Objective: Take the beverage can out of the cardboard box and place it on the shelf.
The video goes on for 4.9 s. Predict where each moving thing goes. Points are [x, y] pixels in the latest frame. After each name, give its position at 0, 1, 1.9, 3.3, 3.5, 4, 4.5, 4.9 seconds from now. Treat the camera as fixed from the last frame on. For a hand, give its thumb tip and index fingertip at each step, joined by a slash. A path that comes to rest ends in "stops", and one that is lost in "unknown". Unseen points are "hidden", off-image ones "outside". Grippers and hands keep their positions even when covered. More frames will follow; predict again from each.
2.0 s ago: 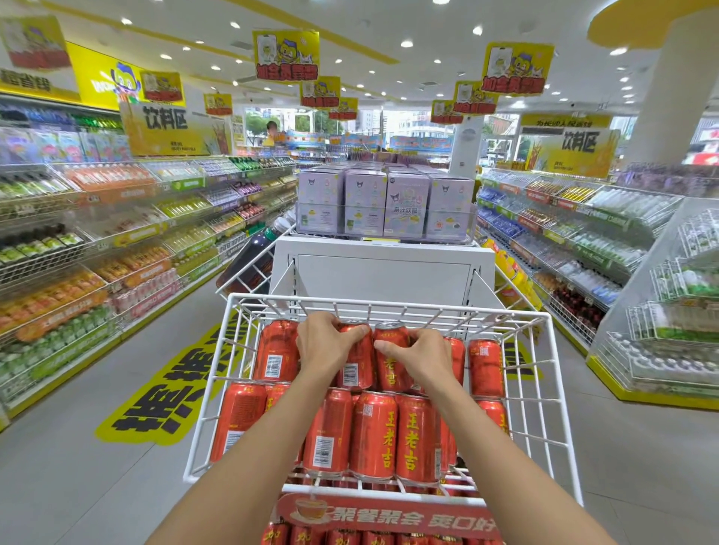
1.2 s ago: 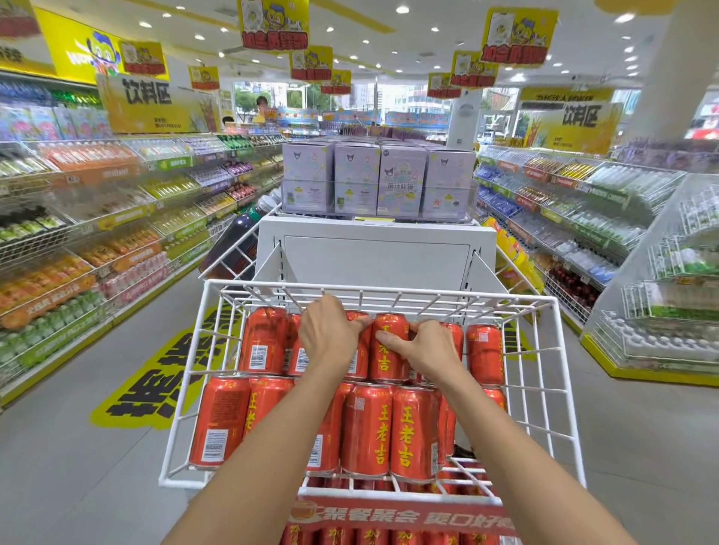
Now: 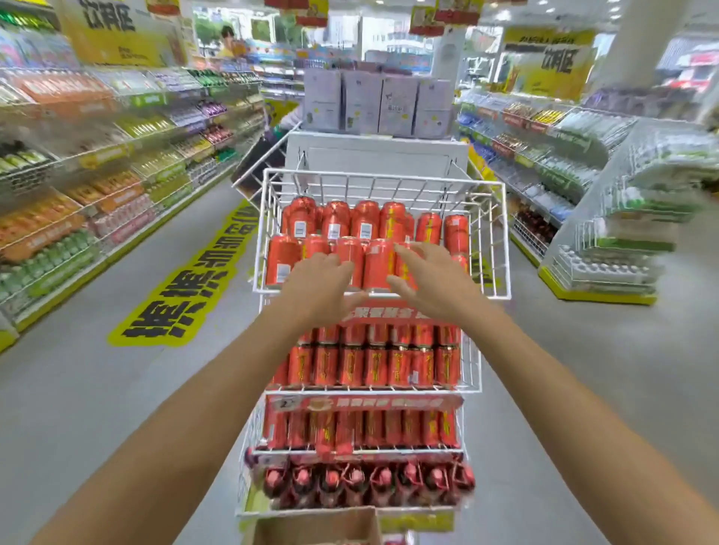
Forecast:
red beverage can: hidden outside outside [352, 364] [386, 321] [433, 214] stops
red beverage can: hidden outside outside [391, 367] [424, 313] [464, 218] [461, 217] [456, 246]
left hand: [367, 293]/[346, 272] outside outside [364, 390]/[355, 386] [395, 347]/[376, 333] [441, 228]/[422, 217] [444, 225]/[421, 221] [443, 229]/[425, 225]
right hand: [387, 275]/[401, 246] outside outside [381, 394]/[388, 390] [420, 340]/[427, 322] [454, 238]/[461, 232] [452, 233]/[468, 222] [441, 258]/[456, 259]

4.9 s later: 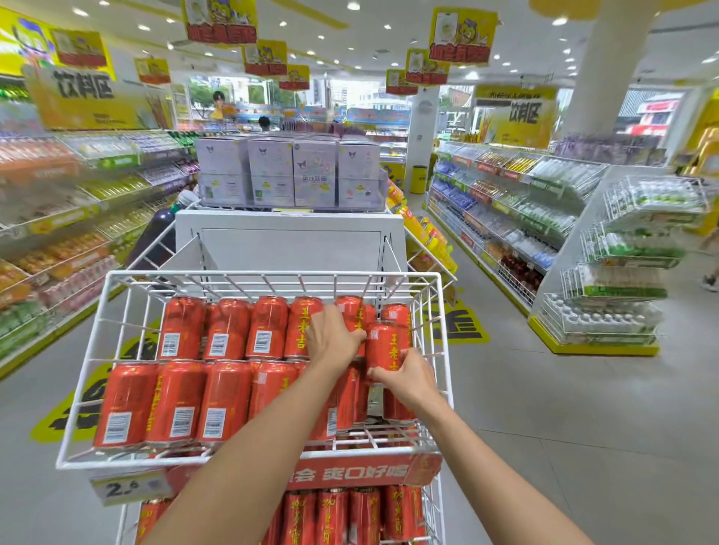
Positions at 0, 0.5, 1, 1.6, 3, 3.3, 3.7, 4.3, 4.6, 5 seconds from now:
red beverage can: [386, 353] [379, 377] [386, 392] [386, 392] [375, 396] stops
left hand: [367, 331]/[343, 326] [361, 334]/[339, 332] [358, 335]/[336, 338] [357, 330]/[336, 334] outside outside outside outside outside outside
right hand: [366, 371]/[391, 367] [364, 398]/[384, 384] [362, 416]/[389, 409] [367, 414]/[398, 408] outside outside outside outside outside outside

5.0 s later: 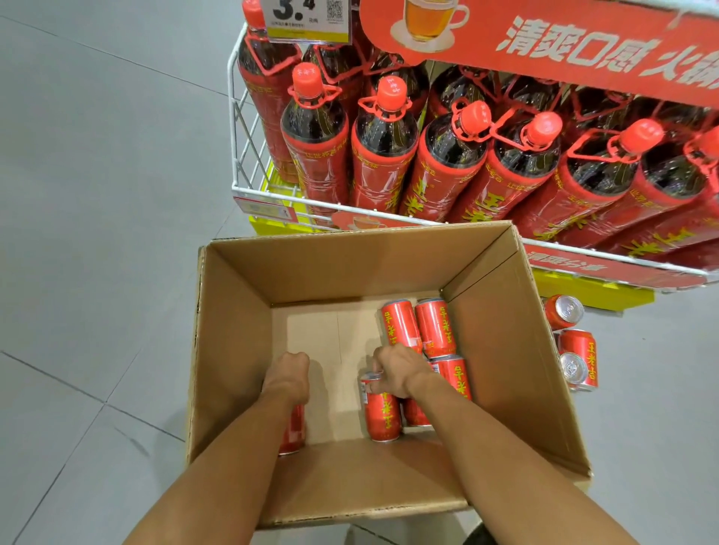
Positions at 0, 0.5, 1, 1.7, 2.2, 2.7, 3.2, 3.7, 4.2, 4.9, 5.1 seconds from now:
red beverage can: [292, 427] [293, 422] [320, 366] hidden hidden hidden hidden hidden hidden hidden hidden
red beverage can: [381, 408] [380, 407] [385, 365] hidden hidden hidden hidden hidden hidden hidden hidden
left hand: [300, 391]/[299, 371] [314, 401]/[301, 373] [327, 359]/[300, 357] unknown
right hand: [369, 386]/[381, 367] [368, 389]/[378, 367] [394, 364]/[405, 352] unknown

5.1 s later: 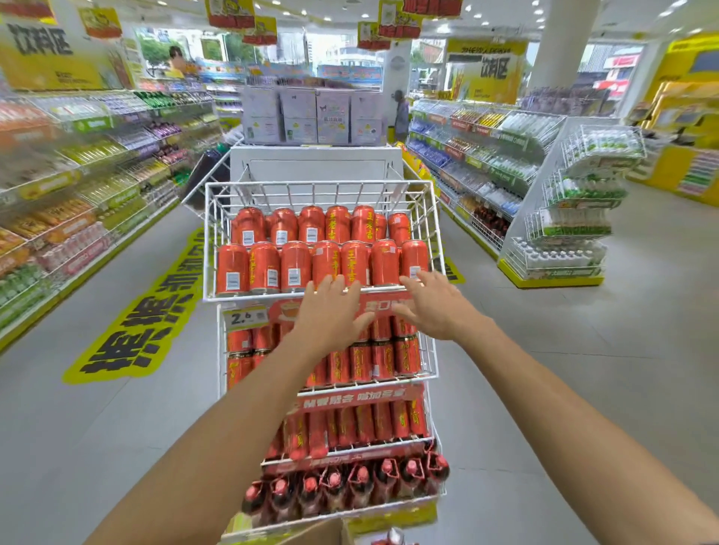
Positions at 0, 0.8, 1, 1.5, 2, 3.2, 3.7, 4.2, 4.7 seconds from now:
red beverage can: outside outside outside outside outside [256, 413] [379, 274] [387, 227] [390, 194]
red beverage can: outside outside outside outside outside [339, 409] [389, 270] [405, 246] [406, 207]
left hand: [373, 311]/[355, 282] [258, 512]/[239, 507] outside outside outside [296, 410]/[281, 428] [374, 306]/[365, 305] [392, 255]/[366, 254] [391, 218]/[375, 221]
right hand: [393, 305]/[405, 277] [280, 506]/[290, 473] outside outside outside [333, 410]/[368, 404] [386, 280]/[396, 282] [397, 253]/[410, 245] [396, 213]/[405, 216]

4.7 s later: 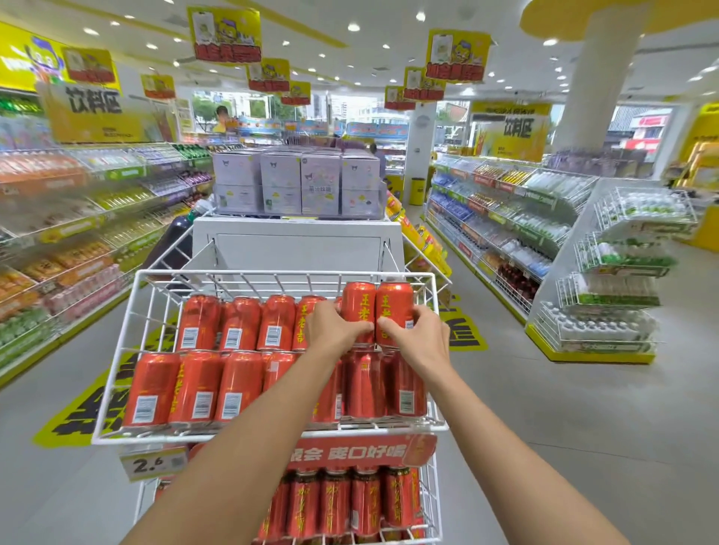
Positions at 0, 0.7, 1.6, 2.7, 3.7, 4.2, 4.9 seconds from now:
red beverage can: [358, 314] [335, 312] [326, 320] stops
red beverage can: [394, 312] [383, 322] stops
left hand: [375, 323]/[353, 326] [352, 322]/[322, 328] [334, 318]/[306, 323] outside outside outside outside
right hand: [382, 318]/[395, 320] [367, 328]/[390, 335] [370, 311]/[395, 328] outside outside outside outside

